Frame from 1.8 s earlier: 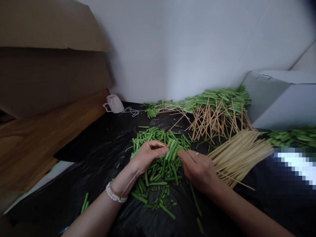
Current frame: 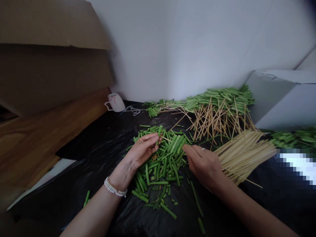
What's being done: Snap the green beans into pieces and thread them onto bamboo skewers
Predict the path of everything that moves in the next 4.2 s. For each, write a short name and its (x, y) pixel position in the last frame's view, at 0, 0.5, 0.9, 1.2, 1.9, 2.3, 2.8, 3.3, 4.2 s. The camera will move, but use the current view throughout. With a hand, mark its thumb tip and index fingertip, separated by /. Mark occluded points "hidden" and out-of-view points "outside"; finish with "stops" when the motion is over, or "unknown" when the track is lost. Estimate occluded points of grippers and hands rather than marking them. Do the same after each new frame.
green bean piece: (159, 135) (161, 136) (168, 146) (169, 146) (171, 140) (171, 141) (170, 141) (170, 143) (170, 144)
left hand: (160, 138)/(160, 135) (162, 140)/(162, 138) (168, 146)/(166, 144) (169, 147)/(167, 145) (154, 137)/(151, 142) (157, 152)/(153, 151) (158, 136)/(160, 137) (159, 138)/(162, 136) (161, 140)/(160, 138)

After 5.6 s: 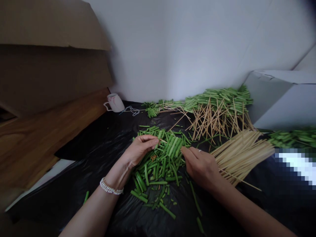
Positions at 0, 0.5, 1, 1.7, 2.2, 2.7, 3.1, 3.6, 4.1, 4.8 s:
green bean piece: (159, 139) (164, 144) (169, 139) (167, 140) (167, 141) stops

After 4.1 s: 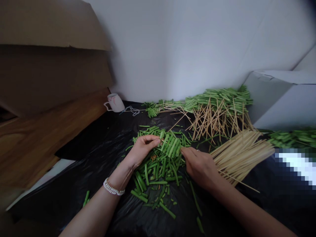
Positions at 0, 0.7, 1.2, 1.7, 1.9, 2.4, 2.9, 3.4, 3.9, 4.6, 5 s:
bamboo skewer with green bean pieces: (175, 147) (175, 147) (175, 147) (172, 147) (162, 134) (157, 125) (227, 73) (230, 106) stops
green bean piece: (161, 138) (162, 139) (162, 139) (158, 141) (145, 129) (131, 121) (230, 44) hidden hidden hidden hidden
left hand: (162, 141)/(162, 142) (163, 142)/(162, 145) (163, 142)/(161, 146) (170, 149)/(167, 149) (156, 135)/(155, 136) (143, 126)/(140, 127) (148, 127)/(153, 128) (153, 132)/(157, 131) (157, 135)/(160, 134) (159, 136)/(162, 135) (161, 137)/(163, 138)
right hand: (188, 155)/(181, 155) (187, 155)/(181, 156) (188, 154)/(181, 153) (187, 154)/(178, 148) (194, 147)/(184, 139) (210, 133)/(207, 131) (219, 124)/(214, 128) (221, 125)/(219, 128) (214, 130)/(214, 129) (216, 152)/(213, 156) (200, 152)/(199, 157)

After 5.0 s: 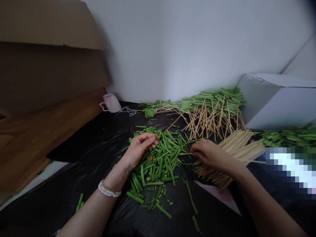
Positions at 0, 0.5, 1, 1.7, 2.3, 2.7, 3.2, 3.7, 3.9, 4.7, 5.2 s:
bamboo skewer: (190, 154) (179, 147) (177, 143) (173, 146) (172, 147) (173, 149) (173, 150) (173, 151) (174, 151) (175, 149) (172, 152)
green bean piece: hidden hidden (162, 156) (162, 143) (162, 144) (163, 145) (164, 146) (165, 146) (165, 146) (160, 140) (169, 151)
left hand: (157, 138)/(159, 138) (168, 165)/(156, 164) (164, 159)/(162, 158) (163, 145)/(162, 142) (163, 146)/(161, 143) (165, 147)/(162, 145) (166, 149)/(163, 147) (167, 151)/(164, 148) (167, 151)/(165, 149) (161, 144)/(159, 142) (168, 150)/(166, 148)
right hand: (196, 152)/(195, 157) (186, 151)/(181, 153) (188, 149)/(179, 143) (187, 152)/(175, 145) (187, 153)/(175, 146) (186, 155)/(175, 150) (185, 156)/(176, 153) (185, 155)/(175, 152) (185, 157)/(176, 156) (186, 155)/(177, 153) (181, 157)/(174, 159)

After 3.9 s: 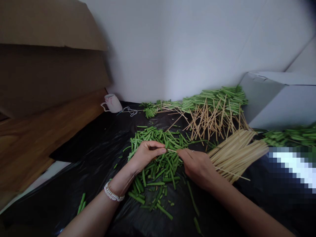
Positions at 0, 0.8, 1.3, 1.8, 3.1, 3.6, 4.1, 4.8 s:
bamboo skewer: (175, 151) (175, 149) (173, 152) (184, 139) (176, 144) stops
green bean piece: (165, 146) (161, 140) (170, 151) (181, 140) (177, 144) stops
left hand: (168, 151)/(166, 149) (162, 144)/(160, 142) (169, 150)/(166, 148) (177, 162)/(180, 158) (161, 140)/(160, 138) (160, 139)/(160, 136) stops
right hand: (186, 157)/(177, 156) (187, 155)/(178, 153) (182, 157)/(175, 159) (191, 147)/(185, 143) (186, 151)/(180, 147) stops

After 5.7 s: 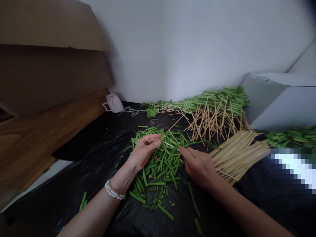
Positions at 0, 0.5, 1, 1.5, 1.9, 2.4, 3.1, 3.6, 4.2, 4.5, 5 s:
green bean piece: (162, 139) (170, 149) (174, 145) (174, 145) (172, 146) (173, 147) (173, 147) (172, 148) (171, 151) (171, 150) (172, 147)
green bean piece: hidden hidden hidden hidden (155, 134) (160, 138) (161, 137) (162, 139) (168, 148) (169, 148) (169, 146)
left hand: (163, 142)/(161, 137) (171, 150)/(169, 137) (150, 134)/(148, 141) (150, 143)/(147, 143) (156, 138)/(154, 136) (161, 141)/(162, 138) (162, 142)/(160, 139) (163, 145)/(161, 141) (169, 151)/(167, 149) (170, 152)/(169, 148) (146, 133)/(146, 136)
right hand: (187, 155)/(179, 150) (184, 157)/(177, 156) (188, 153)/(181, 150) (186, 153)/(180, 151) (186, 153)/(180, 151) (186, 153)/(179, 151) (186, 154)/(179, 151) (186, 155)/(179, 154) (185, 158)/(177, 158) (184, 157)/(177, 154) (185, 155)/(179, 153)

